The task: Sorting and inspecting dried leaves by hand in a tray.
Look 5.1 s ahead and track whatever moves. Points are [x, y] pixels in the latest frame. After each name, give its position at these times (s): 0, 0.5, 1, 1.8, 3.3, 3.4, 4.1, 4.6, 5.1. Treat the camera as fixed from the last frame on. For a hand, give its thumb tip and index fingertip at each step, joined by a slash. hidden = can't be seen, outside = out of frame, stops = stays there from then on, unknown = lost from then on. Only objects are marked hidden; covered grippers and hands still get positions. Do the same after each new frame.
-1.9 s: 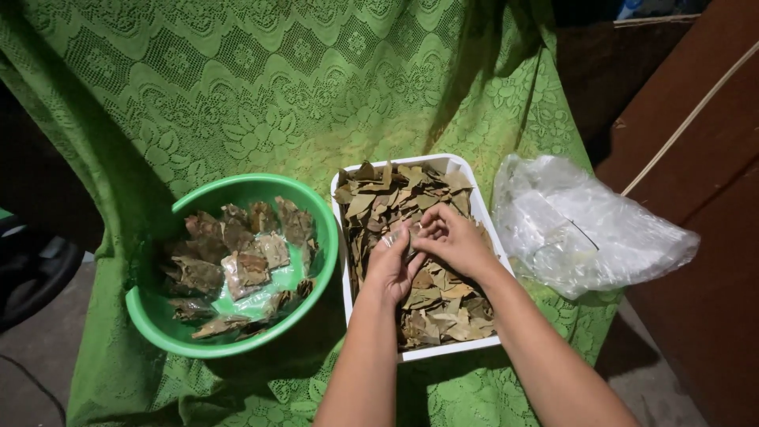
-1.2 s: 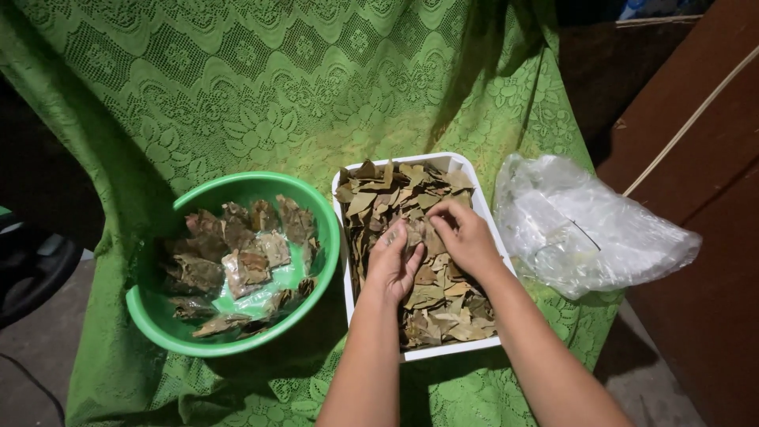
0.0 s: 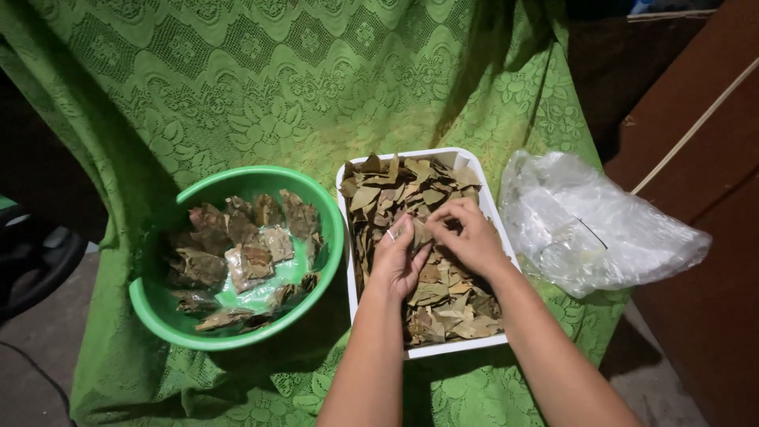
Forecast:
right hand: [427, 226]/[429, 221] [427, 223]/[433, 219] [431, 223]/[437, 223] [427, 222]/[430, 221] [438, 208]/[436, 196] [434, 211]/[434, 197] [434, 205]/[442, 190] [436, 202]/[444, 187] [432, 220]/[435, 206]

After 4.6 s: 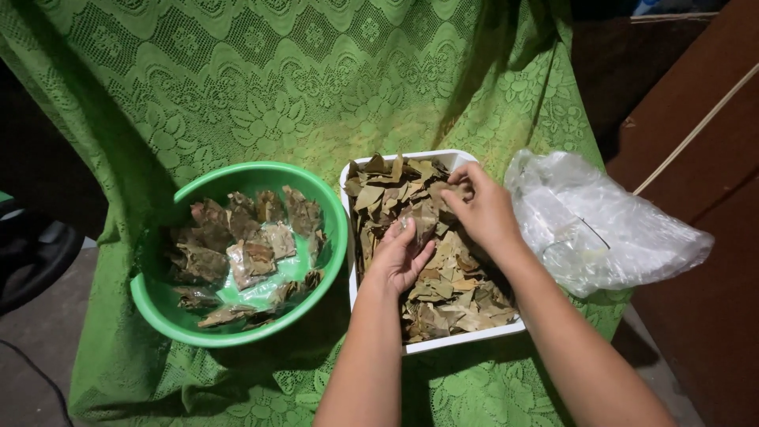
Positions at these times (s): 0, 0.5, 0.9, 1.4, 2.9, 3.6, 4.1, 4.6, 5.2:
right hand: [439, 200]/[447, 185] [434, 219]/[438, 204] [437, 219]/[439, 208] [439, 224]/[435, 215] [432, 224]/[432, 213] [446, 224]/[448, 207] [444, 222]/[440, 218] [451, 214]/[451, 208] [445, 222]/[450, 213]

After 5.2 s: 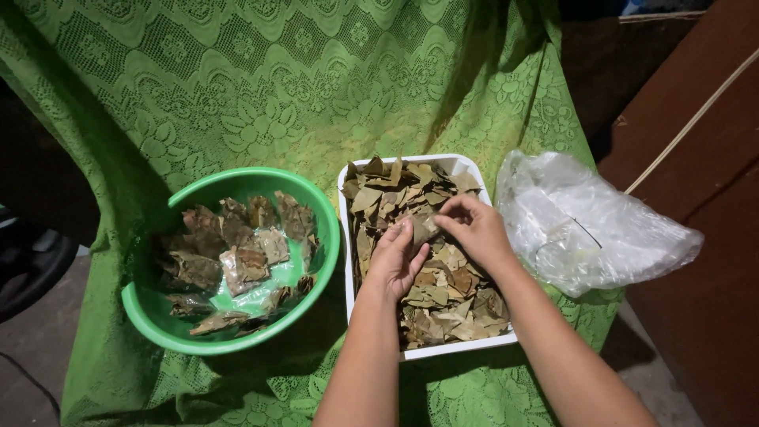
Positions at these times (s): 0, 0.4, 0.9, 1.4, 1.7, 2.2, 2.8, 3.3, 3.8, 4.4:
left hand: [409, 221]/[412, 219] [407, 221]/[411, 219] [414, 222]/[413, 220] [424, 225]/[420, 222] [421, 222]/[419, 220] stops
right hand: [438, 225]/[442, 216] [437, 229]/[430, 221] [437, 227]/[436, 216] [432, 222]/[439, 201] [436, 221]/[435, 214] [455, 274]/[458, 264] [470, 235]/[466, 221] [442, 230]/[441, 225] [437, 238]/[437, 229] [441, 225]/[438, 224]

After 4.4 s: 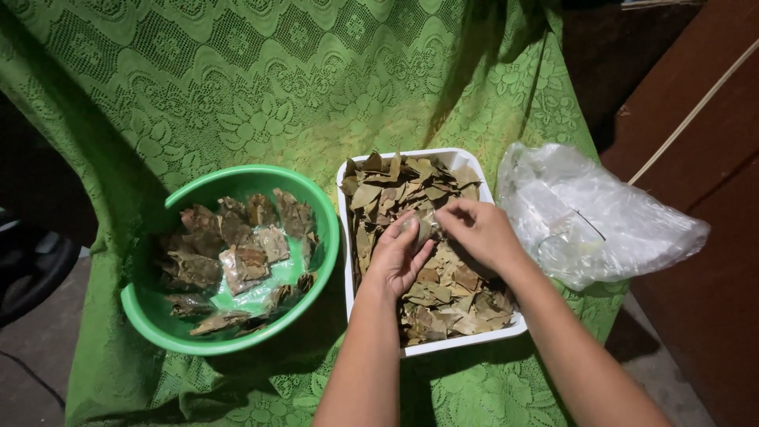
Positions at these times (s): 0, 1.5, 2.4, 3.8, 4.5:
right hand: [440, 218]/[438, 218] [438, 219]/[439, 211] [427, 238]/[428, 235] [424, 234]/[424, 226] [447, 206]/[455, 188]

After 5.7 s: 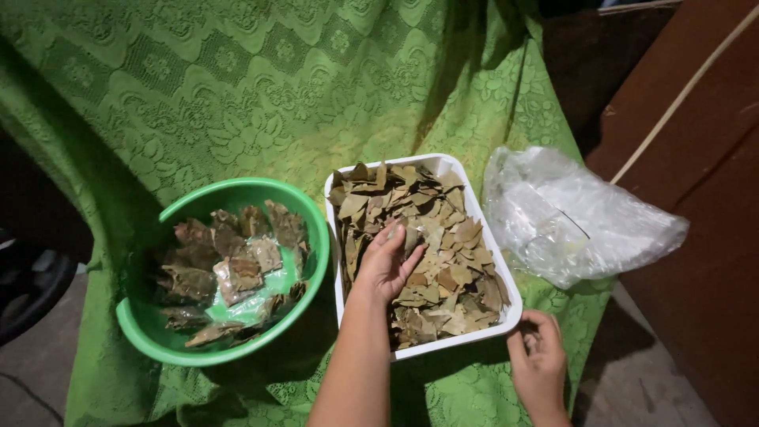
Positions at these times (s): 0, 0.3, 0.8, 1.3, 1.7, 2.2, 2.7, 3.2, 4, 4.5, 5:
small clear packet of dried leaves: [409, 237] [410, 237] [424, 221] [375, 221] [205, 259] [193, 272] [218, 287] stops
small empty clear plastic bag: hidden hidden hidden hidden hidden [532, 225] [540, 200] [538, 184] [449, 201] [412, 225] [402, 248]
left hand: [402, 227]/[398, 222] [402, 226]/[400, 220] [424, 212]/[423, 209] [392, 207]/[396, 203] [199, 263]/[196, 261] [191, 254]/[178, 254] [317, 226]/[312, 218] [372, 239]/[366, 232] [450, 243]/[431, 226] [398, 224]/[398, 221] [393, 247]/[390, 243]
right hand: [508, 331]/[512, 320] [533, 313]/[540, 295] [433, 228]/[438, 202] [444, 241]/[448, 203] [596, 242]/[595, 227] [524, 239]/[534, 211] [549, 183]/[554, 180] [537, 170]/[538, 164] [463, 192]/[460, 176] [443, 222]/[445, 198] [585, 385]/[590, 361]

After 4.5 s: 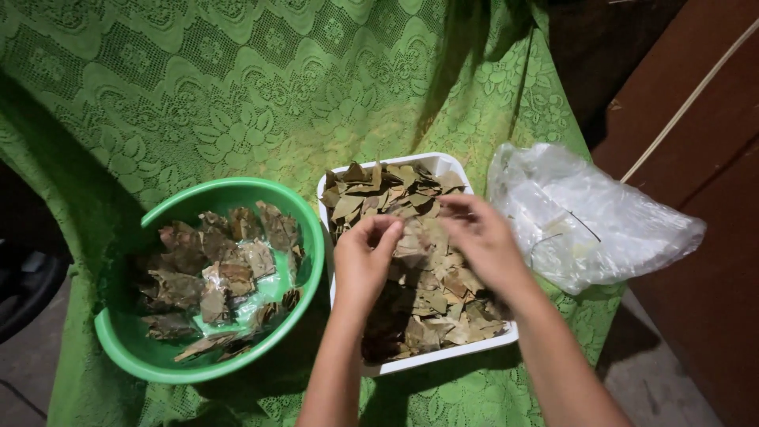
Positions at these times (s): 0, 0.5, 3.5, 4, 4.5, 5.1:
small empty clear plastic bag: [415, 230] [404, 254] [401, 251] [400, 250] [401, 246] [379, 250]
left hand: [400, 228]/[400, 225] [395, 253]/[392, 249] [394, 252]/[397, 255] [390, 249]/[394, 249] [392, 247]/[393, 247] [374, 252]/[374, 251]
right hand: [449, 227]/[450, 200] [593, 390]/[597, 365] unknown

